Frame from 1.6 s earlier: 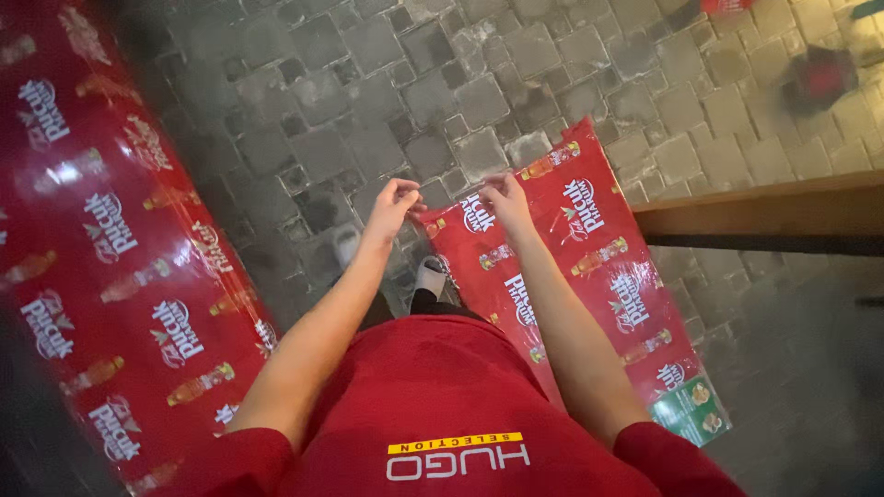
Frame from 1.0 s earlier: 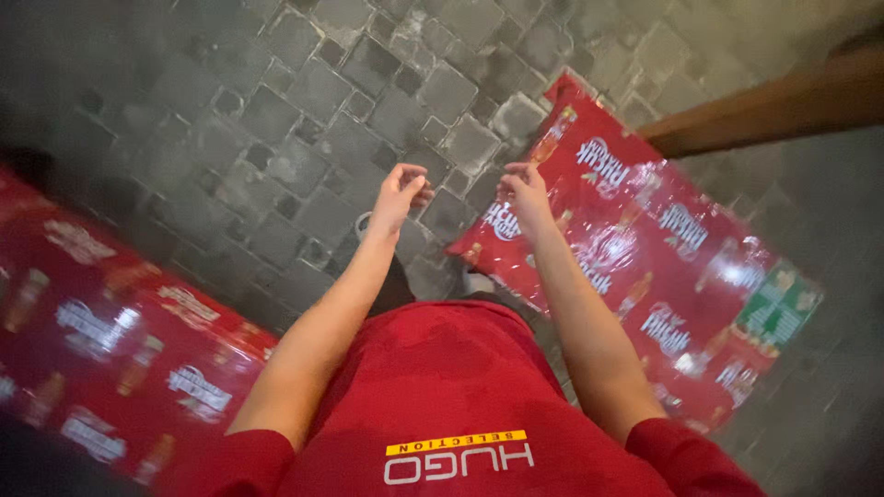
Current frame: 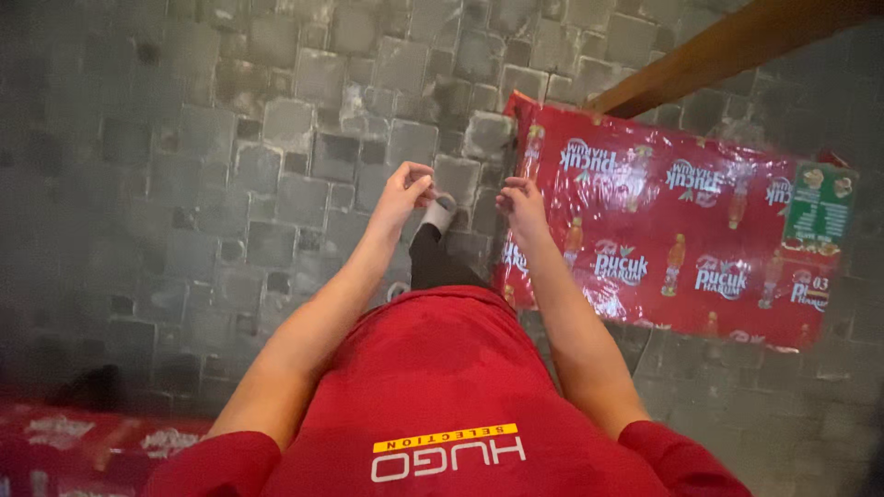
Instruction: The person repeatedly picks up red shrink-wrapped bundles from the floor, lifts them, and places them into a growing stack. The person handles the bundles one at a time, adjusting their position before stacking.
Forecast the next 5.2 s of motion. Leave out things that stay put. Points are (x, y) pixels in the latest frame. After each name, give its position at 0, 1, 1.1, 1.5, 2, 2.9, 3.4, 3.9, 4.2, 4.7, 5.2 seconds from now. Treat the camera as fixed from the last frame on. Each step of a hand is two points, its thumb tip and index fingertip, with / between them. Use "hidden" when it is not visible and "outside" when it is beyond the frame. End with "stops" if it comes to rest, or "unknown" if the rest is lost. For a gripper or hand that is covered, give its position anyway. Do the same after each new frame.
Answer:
table with red Teh Pucuk Harum plastic cover: (666, 225) (666, 225) (666, 225) (666, 225) (666, 225) (518, 236) (534, 225) (533, 200) (525, 205) (515, 213) (511, 244)
left hand: (429, 177)/(432, 172) (501, 134)/(506, 133) (500, 138)/(504, 139) (475, 166)/(480, 168) (449, 183)/(454, 183) (471, 176)/(474, 167) (474, 158)/(478, 144) (476, 132)/(482, 116) (473, 133)/(483, 108) (467, 127)/(478, 106) (454, 172)/(469, 147)
right hand: (505, 185)/(508, 175) (532, 217)/(537, 213) (524, 221)/(529, 218) (468, 239)/(473, 239) (428, 246)/(433, 247) (461, 261)/(464, 266) (456, 241)/(460, 253) (447, 214)/(452, 224) (442, 236)/(444, 225) (434, 252)/(433, 249) (425, 294)/(429, 288)

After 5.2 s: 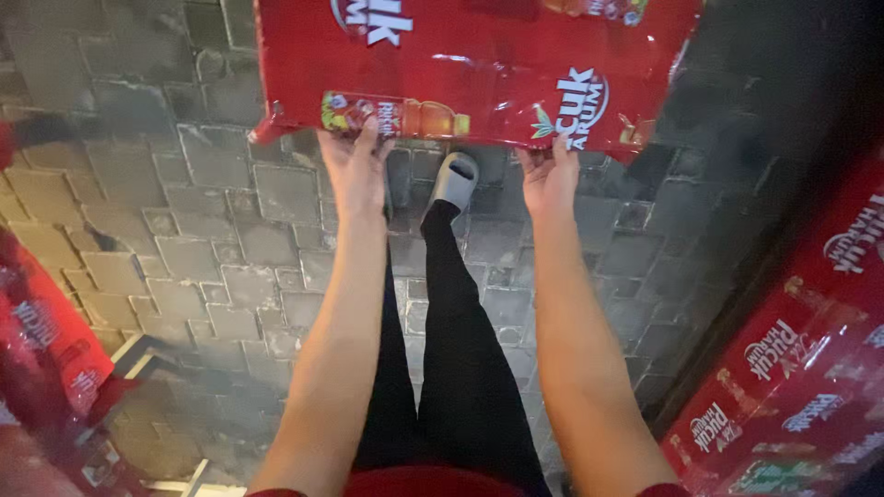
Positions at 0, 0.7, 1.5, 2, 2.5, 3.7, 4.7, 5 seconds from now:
table with red Teh Pucuk Harum plastic cover: (477, 48) (547, 69) (514, 75) (493, 94) (380, 116) (393, 136) (518, 237) (552, 258)
left hand: (373, 123)/(332, 98) (422, 145)/(388, 126) (428, 161)/(404, 149) (392, 166)/(367, 151) (323, 182)/(309, 168) (329, 185)/(311, 174) (422, 231)/(402, 215) (436, 242)/(419, 226)
right hand: (566, 134)/(557, 124) (629, 134)/(620, 120) (603, 149)/(607, 136) (561, 176)/(581, 158) (479, 210)/(497, 197) (477, 212)/(450, 198) (581, 218)/(560, 200) (600, 223)/(576, 204)

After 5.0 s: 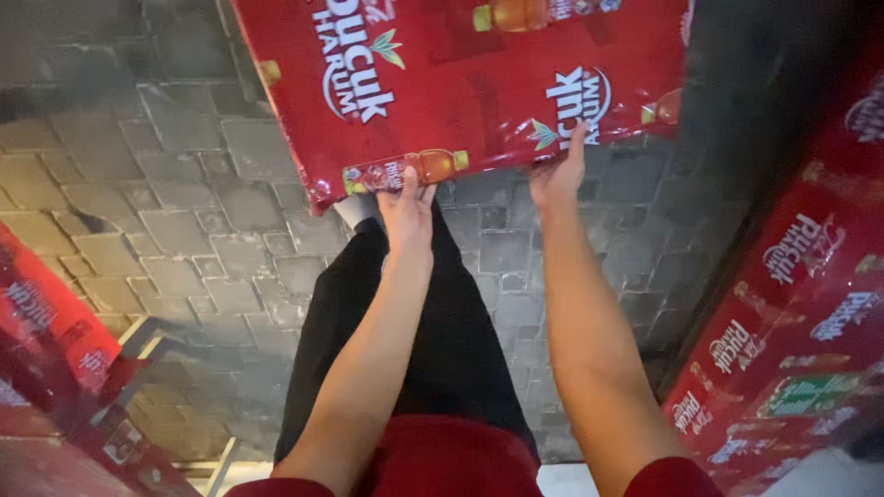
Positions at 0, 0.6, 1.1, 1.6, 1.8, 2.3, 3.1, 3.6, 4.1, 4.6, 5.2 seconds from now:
table with red Teh Pucuk Harum plastic cover: (470, 62) (457, 90) (458, 88) (413, 97) (399, 98) (374, 121) (370, 140) (368, 141) (392, 156) (451, 165) (446, 154)
left hand: (409, 171)/(391, 158) (383, 163)/(386, 157) (367, 166)/(380, 165) (306, 160)/(317, 157) (294, 161)/(300, 151) (265, 160)/(269, 147) (286, 185)/(280, 177) (290, 184)/(277, 175) (333, 212)/(317, 198) (395, 232)/(372, 216) (389, 222)/(370, 213)
right hand: (587, 128)/(560, 115) (528, 141)/(523, 133) (519, 157)/(520, 148) (466, 174)/(468, 168) (453, 176)/(454, 164) (423, 191)/(426, 177) (440, 203)/(425, 195) (436, 195)/(426, 186) (482, 203)/(472, 191) (539, 201)/(531, 189) (525, 206)/(512, 197)

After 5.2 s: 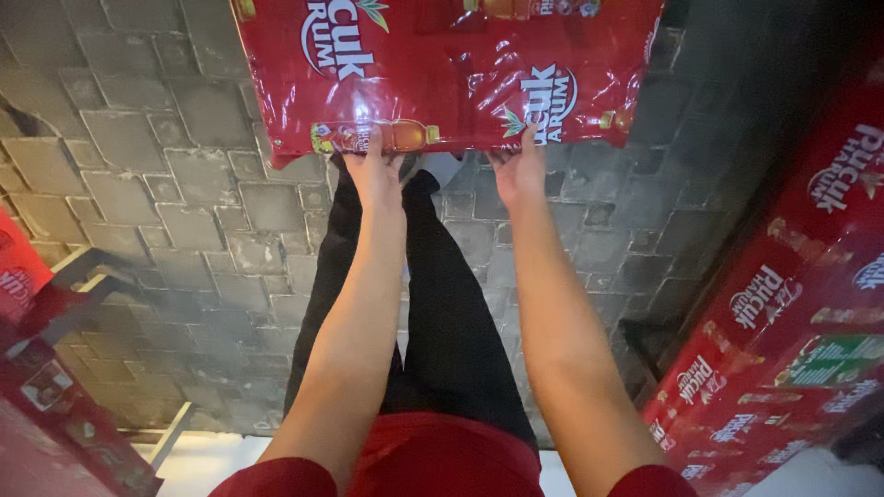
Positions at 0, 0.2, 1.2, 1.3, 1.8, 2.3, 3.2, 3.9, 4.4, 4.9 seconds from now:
table with red Teh Pucuk Harum plastic cover: (447, 52) (449, 37) (467, 20) (474, 10) outside (394, 20) (334, 55) (341, 89) (421, 95) (466, 92)
left hand: (375, 131)/(353, 122) (367, 126)/(351, 121) (380, 124)/(377, 117) (382, 119)/(372, 110) (354, 109)/(336, 95) (281, 116)/(269, 100) (216, 126)/(209, 111) (252, 166)/(231, 148) (348, 207)/(324, 180) (401, 225)/(382, 200)
right hand: (535, 126)/(520, 120) (528, 126)/(510, 121) (534, 124)/(541, 115) (539, 122)/(546, 110) (523, 129)/(536, 113) (447, 159)/(465, 141) (383, 187)/(393, 172) (444, 190)/(421, 174) (523, 195)/(502, 176) (571, 190)/(549, 178)

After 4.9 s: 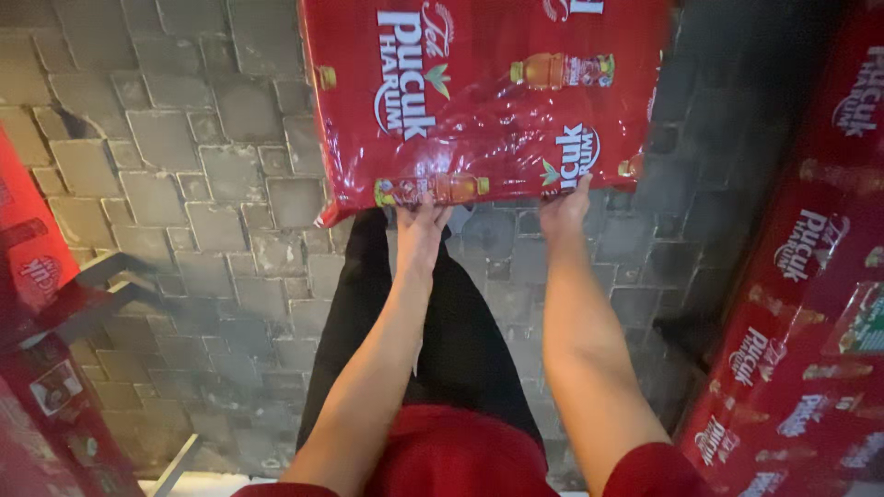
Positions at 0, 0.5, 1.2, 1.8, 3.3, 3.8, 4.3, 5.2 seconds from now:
table with red Teh Pucuk Harum plastic cover: (486, 76) (489, 91) (483, 114) (468, 125) (381, 146) (372, 151) (395, 155) (450, 199)
left hand: (427, 197)/(409, 178) (438, 215)/(427, 200) (423, 213)/(422, 205) (379, 217)/(380, 206) (298, 217)/(294, 210) (297, 218)/(288, 209) (321, 230)/(313, 219) (390, 263)/(380, 250)
right hand: (590, 174)/(567, 165) (608, 179)/(579, 172) (525, 191)/(531, 181) (483, 215)/(492, 207) (415, 240)/(416, 234) (457, 243)/(443, 237) (486, 242)/(478, 235) (550, 239)/(537, 232)

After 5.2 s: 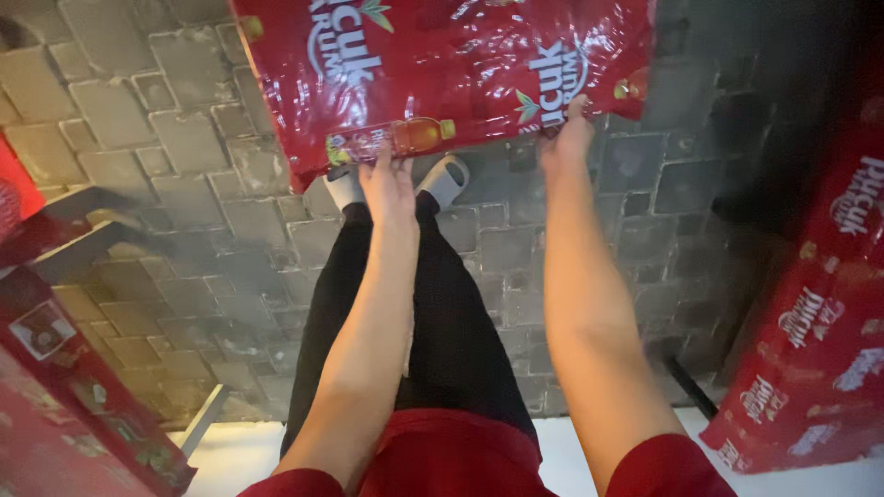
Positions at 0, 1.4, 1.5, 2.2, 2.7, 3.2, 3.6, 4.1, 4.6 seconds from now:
table with red Teh Pucuk Harum plastic cover: (449, 52) (428, 85) (419, 86) (342, 102) (333, 101) (328, 100) (322, 93) (333, 96) (391, 128)
left hand: (384, 145)/(371, 135) (330, 175)/(337, 165) (318, 173)/(329, 163) (246, 177)/(258, 172) (240, 179)/(252, 172) (246, 178)/(248, 171) (241, 179)/(244, 173) (265, 196)/(261, 186) (333, 211)/(327, 203)
right hand: (583, 95)/(564, 93) (514, 157)/(525, 146) (501, 162)/(510, 150) (408, 207)/(423, 192) (411, 208)/(418, 196) (428, 205)/(414, 197) (437, 202)/(419, 192) (464, 202)/(439, 190) (520, 195)/(494, 186)

